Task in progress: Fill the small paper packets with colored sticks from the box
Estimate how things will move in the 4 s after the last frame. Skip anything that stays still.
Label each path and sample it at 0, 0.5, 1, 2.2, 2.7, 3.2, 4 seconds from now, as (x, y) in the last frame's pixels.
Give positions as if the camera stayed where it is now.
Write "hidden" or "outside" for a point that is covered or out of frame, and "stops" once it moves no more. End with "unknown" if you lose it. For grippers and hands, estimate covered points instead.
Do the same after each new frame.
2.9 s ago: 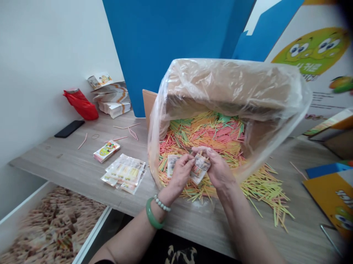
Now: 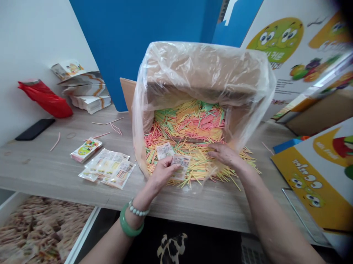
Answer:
small empty printed packet: hidden hidden (164, 157) (170, 149) (171, 159) (175, 160) (178, 162)
small bunch of colored sticks: hidden hidden hidden hidden hidden (185, 148) (191, 142)

